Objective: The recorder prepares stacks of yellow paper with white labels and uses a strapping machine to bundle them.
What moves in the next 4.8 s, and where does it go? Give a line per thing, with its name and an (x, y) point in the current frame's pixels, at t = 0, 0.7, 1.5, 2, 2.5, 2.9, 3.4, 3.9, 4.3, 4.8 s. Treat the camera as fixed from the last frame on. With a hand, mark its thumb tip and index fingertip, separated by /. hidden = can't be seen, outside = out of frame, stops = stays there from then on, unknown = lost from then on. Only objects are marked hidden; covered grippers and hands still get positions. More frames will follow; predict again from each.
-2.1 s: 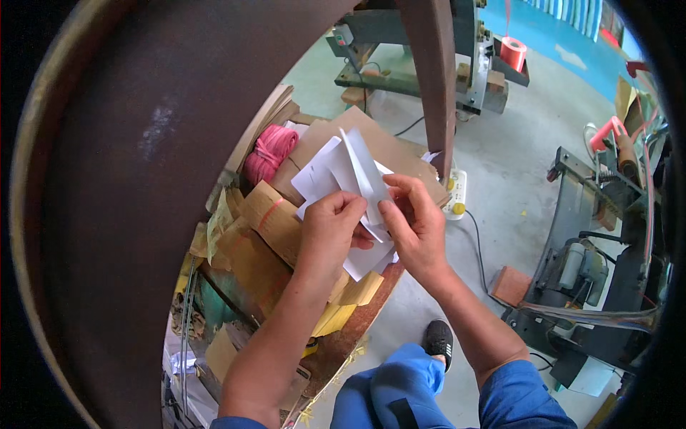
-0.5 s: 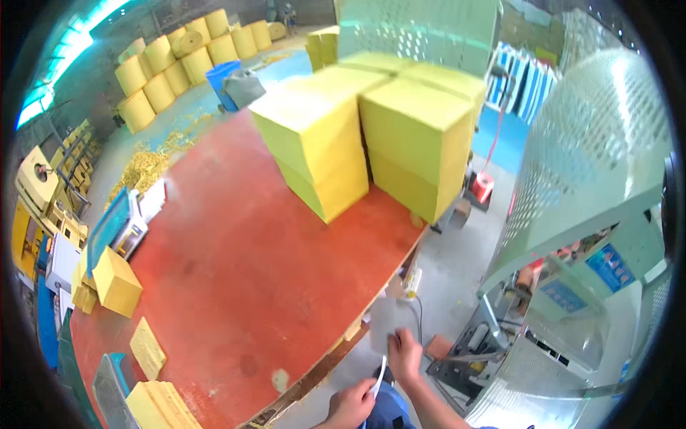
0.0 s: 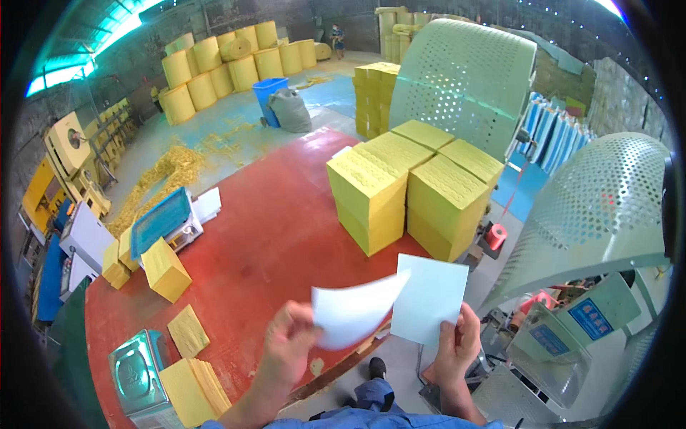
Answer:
yellow paper stack: (368, 204) (368, 204) (377, 203) (365, 259) (342, 321) (334, 315) (300, 322) (302, 338) stops
white label sheet: (356, 309) (362, 174) (376, 181) (367, 243) (346, 305) (312, 302) (243, 298) (239, 326) (233, 320) hidden
white label sheet: (428, 300) (398, 248) (378, 253) (380, 318) (392, 340) (384, 331) (385, 333) (366, 319) (365, 336) (370, 329)
left hand: (322, 327)/(318, 322) (345, 183)/(337, 169) (366, 172)/(357, 156) (358, 239)/(359, 214) (336, 301)/(345, 263) (303, 308)/(310, 283) (249, 317)/(249, 300) (237, 343)/(247, 334) (235, 341)/(243, 324) (234, 339)/(245, 325)
right hand: (445, 325)/(456, 307) (419, 259)/(421, 244) (395, 252)/(395, 248) (402, 310)/(399, 305) (386, 352)/(381, 345) (383, 349)/(378, 339) (375, 332)/(369, 324) (358, 325)/(357, 319) (351, 324)/(354, 314) (367, 315)/(354, 314)

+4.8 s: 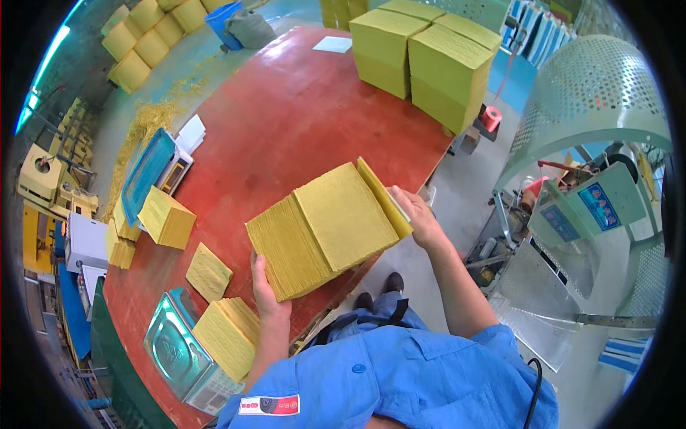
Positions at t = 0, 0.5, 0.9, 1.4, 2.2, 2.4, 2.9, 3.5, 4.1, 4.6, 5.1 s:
yellow paper stack: (327, 228) (323, 233) (436, 273) (557, 326) (564, 315) (564, 316) (562, 315) (570, 314) (574, 310) (582, 311) (572, 309)
left hand: (258, 258)/(265, 239) (266, 255)/(269, 237) (379, 271)/(384, 246) (543, 309)/(543, 292) (554, 298)/(552, 285) (553, 298)/(550, 283) (549, 289)/(545, 286) (546, 325)/(553, 299) (546, 320)/(553, 296) (551, 322)/(558, 294) (552, 321)/(559, 293)
right hand: (394, 189)/(377, 193) (378, 205)/(369, 202) (488, 280)/(480, 267) (572, 343)/(569, 333) (581, 330)/(576, 321) (579, 331)/(576, 322) (578, 333)/(575, 325) (580, 336)/(580, 324) (586, 341)/(585, 331) (585, 326)/(604, 305) (581, 348)/(595, 338)

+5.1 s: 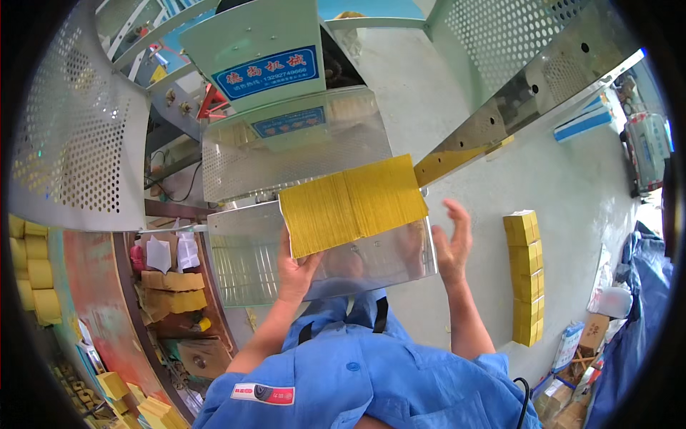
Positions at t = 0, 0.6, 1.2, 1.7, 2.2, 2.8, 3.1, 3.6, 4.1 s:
yellow paper stack: (353, 205) (335, 232) (333, 231) (337, 217) (332, 185) (332, 185) (334, 181) (342, 179) (337, 197)
white label sheet: (285, 223) hidden hidden hidden hidden hidden hidden (294, 170) (285, 197)
left hand: (322, 251)/(292, 220) (289, 236)/(283, 225) (266, 232)/(280, 230) (277, 221)/(292, 207) (275, 190)/(285, 174) (281, 194)/(287, 178) (285, 191)/(290, 178) (302, 188)/(302, 174) (286, 212)/(291, 199)
right hand: (428, 233)/(442, 201) (384, 224)/(391, 220) (396, 209)/(387, 210) (396, 203)/(385, 186) (388, 173)/(378, 158) (389, 172)/(376, 158) (389, 171)/(379, 154) (391, 171)/(382, 161) (390, 186)/(378, 173)

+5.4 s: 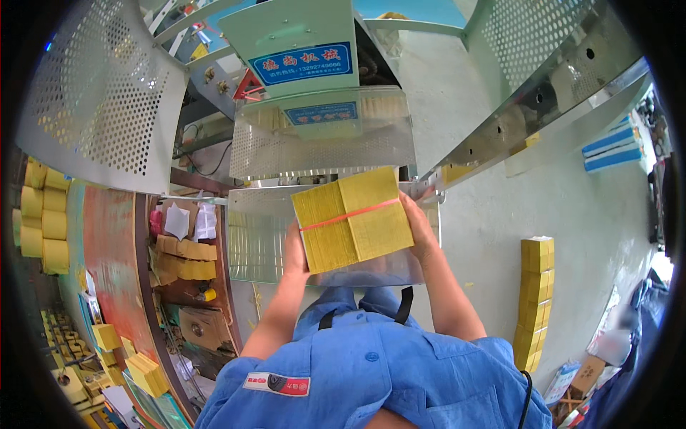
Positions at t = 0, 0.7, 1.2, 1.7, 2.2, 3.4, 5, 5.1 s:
yellow paper stack: (353, 220) (333, 237) (419, 296) (508, 370) (547, 311) (542, 258) hidden hidden
white label sheet: hidden hidden hidden (522, 387) (555, 328) (543, 278) hidden hidden
left hand: (297, 218)/(313, 215) (278, 214)/(294, 217) (387, 258)/(401, 257) (521, 332)/(517, 336) (556, 290)/(553, 278) (551, 247)/(547, 237) (491, 391)/(490, 381) outside/(424, 427)
right hand: (404, 197)/(392, 189) (408, 239)/(405, 227) (462, 313)/(462, 294) (513, 394)/(519, 382) (552, 333)/(551, 322) (544, 279)/(538, 274) (563, 287)/(544, 279) (478, 344)/(455, 342)

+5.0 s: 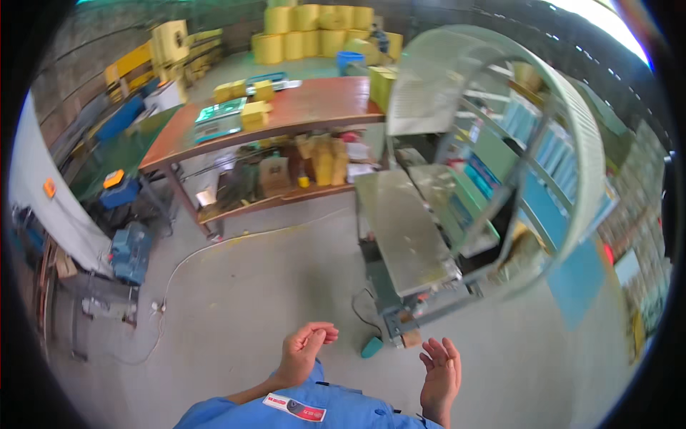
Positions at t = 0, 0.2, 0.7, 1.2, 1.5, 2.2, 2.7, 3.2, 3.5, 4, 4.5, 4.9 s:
white label sheet: hidden hidden (351, 150) (351, 150) (351, 150) (351, 150) (355, 154) (356, 147) (354, 153) (355, 152) (356, 147) (334, 151)
white label sheet: hidden hidden hidden hidden hidden hidden hidden (357, 156) (357, 156) (359, 155) (358, 148) (336, 158)
left hand: (326, 339)/(337, 335) (263, 289)/(273, 287) (250, 185)/(257, 185) (290, 142)/(295, 143) (313, 142)/(317, 145) (345, 156)/(349, 157) (354, 154)/(355, 156) (359, 152)/(357, 156) (356, 153)/(357, 156) (355, 156)/(355, 157) (354, 155)/(354, 156) (331, 159)/(331, 156)
right hand: (453, 363)/(448, 344) (382, 295)/(377, 281) (321, 176)/(314, 172) (333, 139)/(329, 137) (332, 141)/(332, 138) (355, 164)/(356, 161) (359, 163)/(364, 161) (356, 161)/(356, 158) (359, 160)/(361, 158) (359, 157)/(363, 156) (359, 154)/(360, 152) (333, 164)/(334, 162)

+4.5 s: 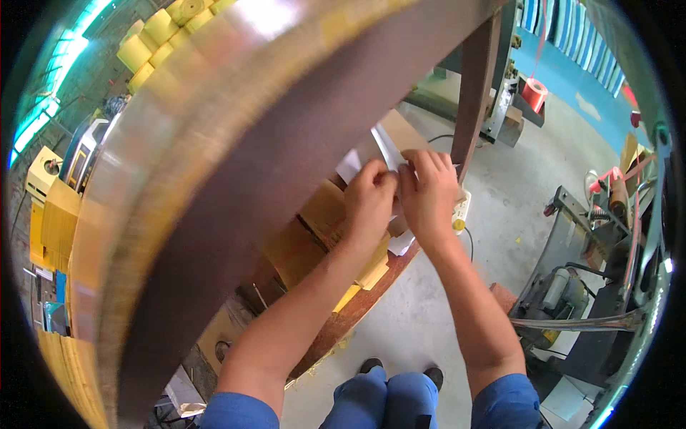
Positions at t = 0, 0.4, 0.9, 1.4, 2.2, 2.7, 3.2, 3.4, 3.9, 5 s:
yellow paper stack: outside outside outside outside outside outside outside outside outside (276, 107)
white label sheet: (384, 148) (382, 329) hidden hidden hidden hidden hidden hidden hidden (151, 77)
white label sheet: (393, 150) (399, 328) hidden (389, 175) (481, 46) (499, 56) (505, 35) (506, 40) (523, 171) (482, 101)
left hand: (394, 176)/(393, 181) (398, 386)/(384, 359) unknown
right hand: (410, 171)/(413, 163) (411, 368)/(412, 366) unknown

